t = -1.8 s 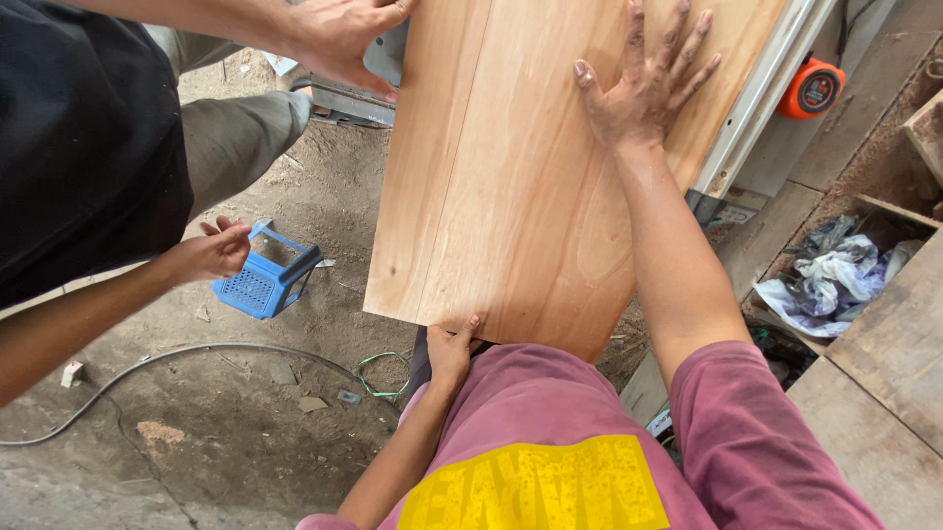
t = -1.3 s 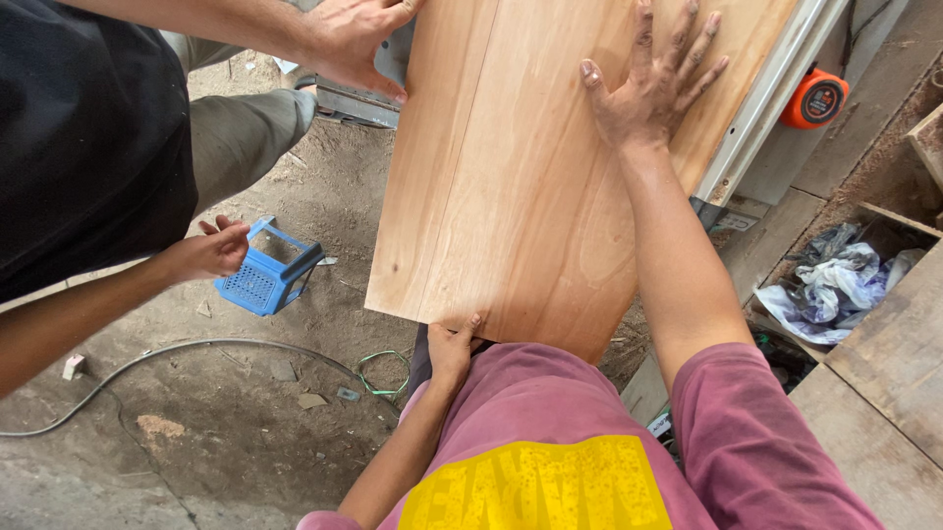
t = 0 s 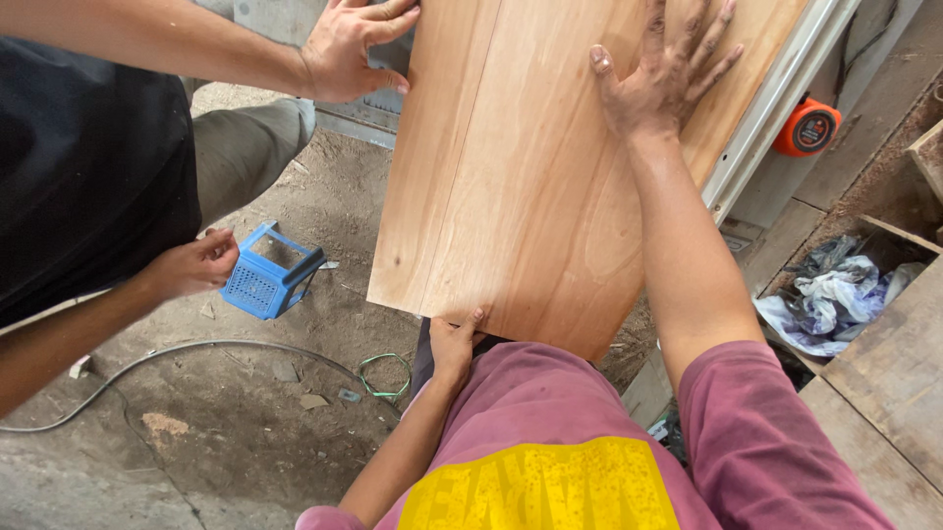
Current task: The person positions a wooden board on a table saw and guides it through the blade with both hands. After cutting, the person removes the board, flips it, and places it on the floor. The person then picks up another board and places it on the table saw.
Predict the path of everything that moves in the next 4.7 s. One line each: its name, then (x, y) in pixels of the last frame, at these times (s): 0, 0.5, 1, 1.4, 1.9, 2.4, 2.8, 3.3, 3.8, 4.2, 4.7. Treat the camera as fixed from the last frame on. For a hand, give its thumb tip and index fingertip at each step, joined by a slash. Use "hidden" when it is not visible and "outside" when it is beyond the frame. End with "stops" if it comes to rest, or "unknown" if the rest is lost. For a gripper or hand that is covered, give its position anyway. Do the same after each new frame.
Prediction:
wooden plywood board: (560, 144) (560, 153) (545, 174) (536, 188) (551, 152) (560, 144) (560, 145) (571, 132) (576, 119) (583, 118) (586, 119)
left hand: (482, 309)/(482, 312) (481, 313)/(471, 307) (520, 345)/(516, 330) (532, 353)/(525, 353) (521, 331)/(526, 333) (512, 320)/(523, 330) (511, 315)/(520, 332) (514, 310)/(523, 326) (520, 300)/(529, 314) (530, 290)/(538, 304) (538, 285)/(545, 298)

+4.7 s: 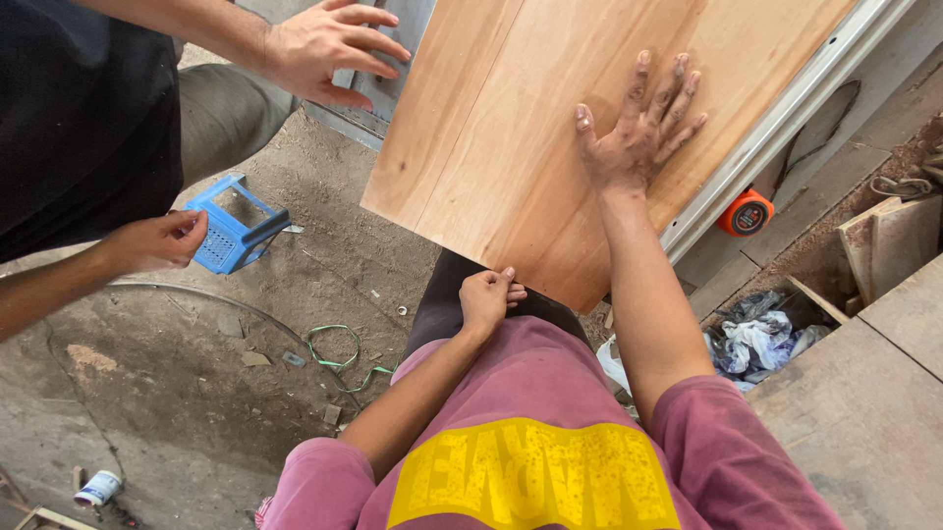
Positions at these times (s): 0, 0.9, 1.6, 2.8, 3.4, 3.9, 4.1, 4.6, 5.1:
wooden plywood board: (592, 110) (616, 96) (630, 119) (643, 87) (638, 96) (632, 73) (633, 74) (626, 69) (618, 81)
left hand: (510, 269)/(514, 283) (559, 276)/(540, 277) (579, 300)/(628, 226) (600, 284)/(633, 215) (597, 280)/(634, 208) (590, 264)/(604, 217) (575, 255)/(602, 224) (575, 249)/(600, 223) (577, 241)/(601, 213)
right hand: (576, 106)/(645, 55) (599, 87)/(670, 37) (622, 99)/(696, 51) (632, 69)/(715, 18) (637, 56)/(717, 5) (623, 37)/outside (622, 33)/outside (627, 15)/outside (625, 46)/outside

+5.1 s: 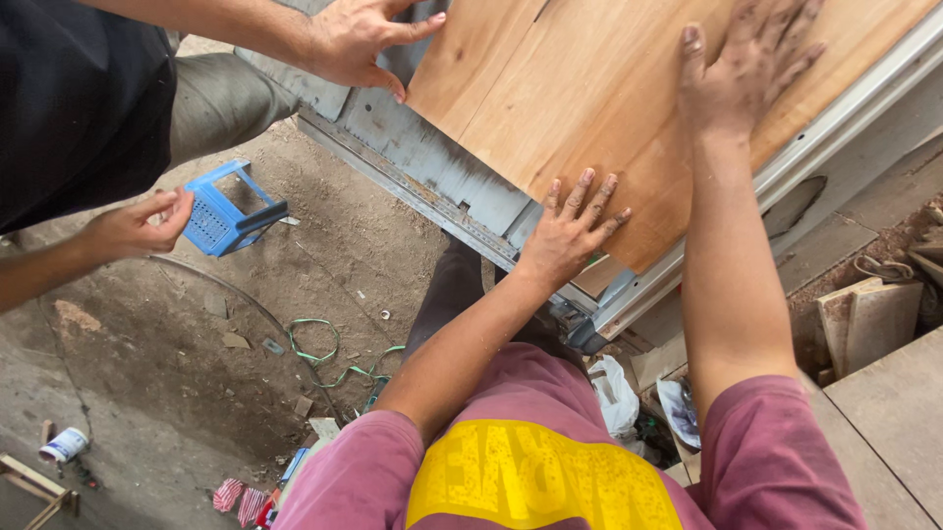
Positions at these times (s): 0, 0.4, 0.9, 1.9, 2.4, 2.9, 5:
wooden plywood board: (670, 66) (665, 69) (655, 86) (606, 130) (576, 133) (659, 86) hidden
left hand: (598, 237)/(629, 211) (598, 232)/(617, 212) (598, 222)/(623, 201) (605, 206)/(629, 187) (608, 217)/(636, 176) (635, 168)/(690, 144) outside
right hand: (686, 26)/outside (623, 138)/(673, 92) (625, 137)/(674, 93) (636, 112)/(684, 76) unknown

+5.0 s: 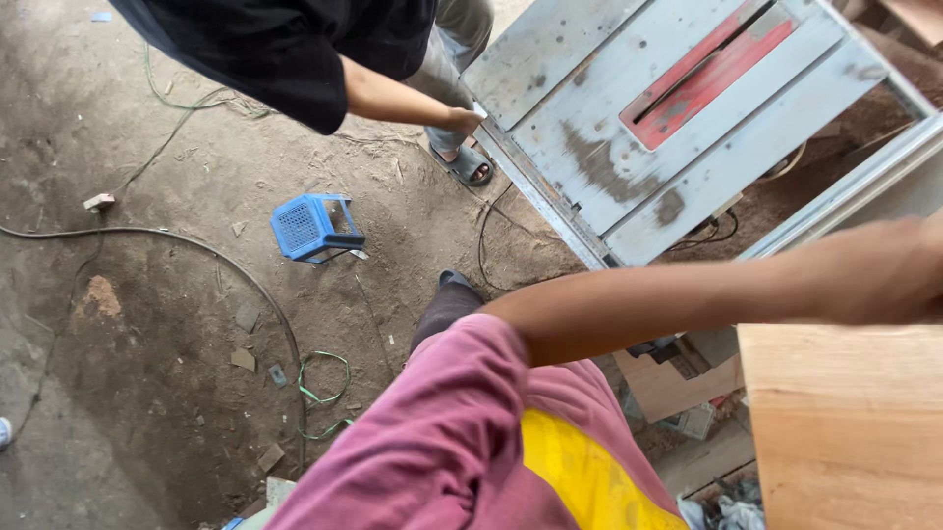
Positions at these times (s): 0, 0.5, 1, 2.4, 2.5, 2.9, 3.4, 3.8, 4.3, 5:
wooden plywood board: hidden hidden (817, 321) (824, 313) (777, 304) (641, 249) (604, 207) (476, 184) (410, 196) (461, 205)
left hand: outside (576, 241)/(563, 263) (563, 267)/(580, 283) (531, 258)/(517, 268) (520, 258)/(531, 226) (484, 230)/(498, 203) (448, 150)/(450, 164) (356, 81)/(341, 81) (365, 87)/(343, 107) (494, 112)/(464, 116)

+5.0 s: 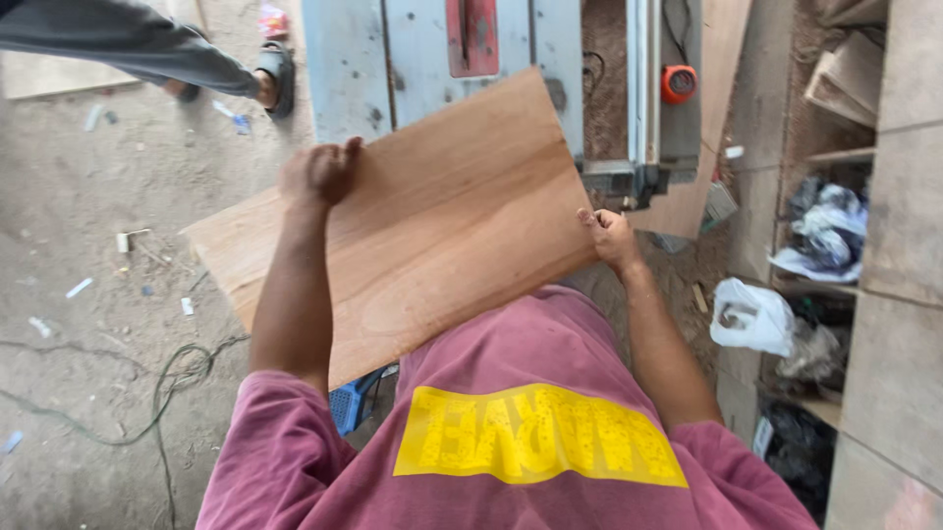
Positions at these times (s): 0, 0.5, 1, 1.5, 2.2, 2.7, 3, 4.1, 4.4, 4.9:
wooden plywood board: (413, 228) (448, 234) (466, 226) (478, 230) (354, 280) (309, 242) (314, 287) (218, 220) (298, 349) (384, 338)
left hand: (360, 141)/(343, 170) (423, 154)/(388, 154) (361, 280)/(330, 268) (282, 297)/(317, 311) (262, 330)/(241, 372) (144, 341)/(138, 362) (164, 355)/(143, 352) (205, 356)/(203, 381) (315, 314)/(277, 359) (396, 312)/(369, 345)
right hand: (574, 206)/(579, 228) (572, 205)/(587, 214) (597, 219)/(610, 228) (605, 221)/(616, 221) (509, 202)/(515, 185) (530, 215)/(539, 182) (521, 282)/(527, 225) (435, 168)/(430, 167) (444, 122)/(439, 109) (380, 289)/(355, 289)

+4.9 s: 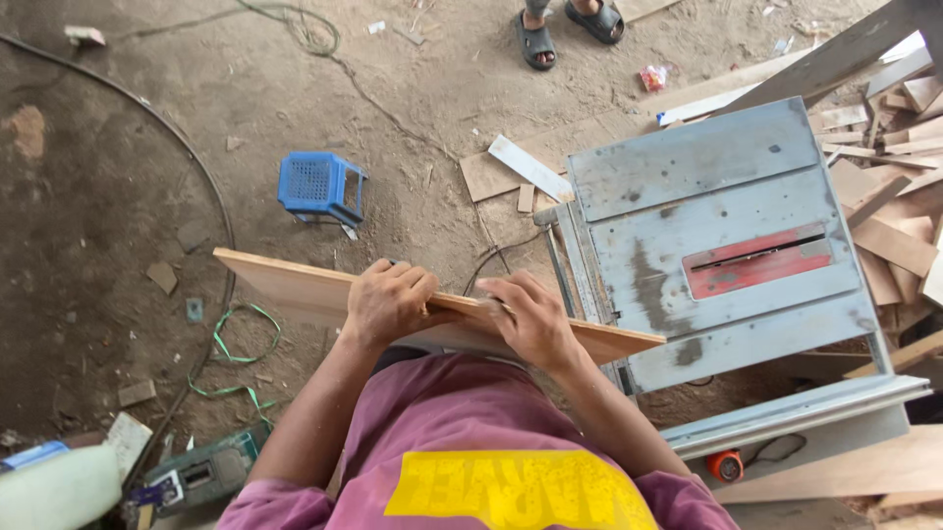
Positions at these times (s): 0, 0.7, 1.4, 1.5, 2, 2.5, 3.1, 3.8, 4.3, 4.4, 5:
wooden plywood board: (439, 314) (346, 236) (307, 100) (285, 60) outside outside outside outside outside outside outside
left hand: (462, 315)/(424, 296) (352, 222)/(331, 216) (50, 96)/(92, 146) (134, 111)/(179, 140) outside unknown
right hand: (488, 304)/(488, 285) (399, 244)/(418, 222) (397, 93)/(416, 85) (388, 53)/(404, 48) outside (344, 14)/(360, 38) outside outside outside outside outside

